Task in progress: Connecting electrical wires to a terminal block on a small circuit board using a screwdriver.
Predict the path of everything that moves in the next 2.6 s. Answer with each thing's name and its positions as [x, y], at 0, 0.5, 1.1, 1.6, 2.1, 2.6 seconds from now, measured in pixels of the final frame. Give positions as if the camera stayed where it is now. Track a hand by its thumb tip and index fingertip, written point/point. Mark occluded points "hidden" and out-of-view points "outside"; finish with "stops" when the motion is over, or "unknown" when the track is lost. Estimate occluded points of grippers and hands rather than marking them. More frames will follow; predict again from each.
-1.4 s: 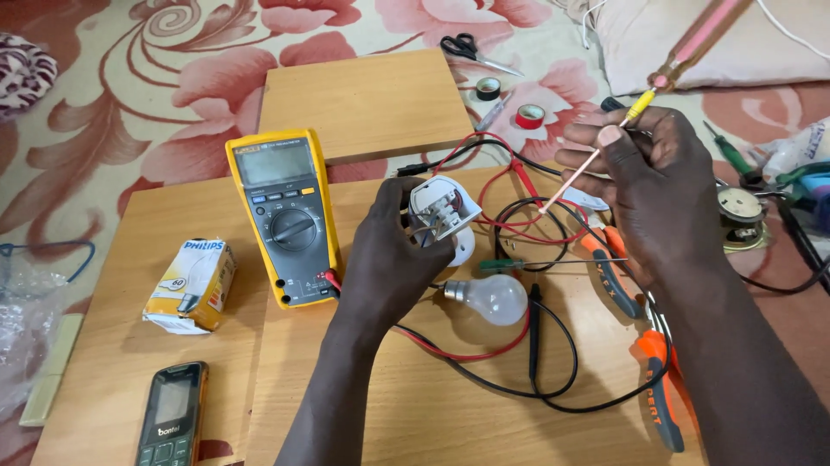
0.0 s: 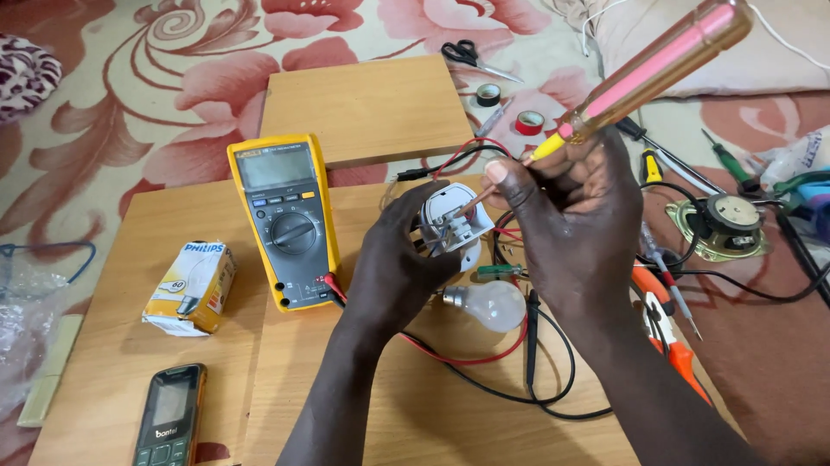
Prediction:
pink-handled screwdriver: [577, 127] [537, 138] [551, 138] [534, 142] [516, 146] [526, 129]
right hand: [497, 164]/[543, 163] [468, 182]/[511, 185] [479, 175]/[519, 177] [466, 180]/[507, 182] [460, 187]/[479, 176] [463, 175]/[482, 166]

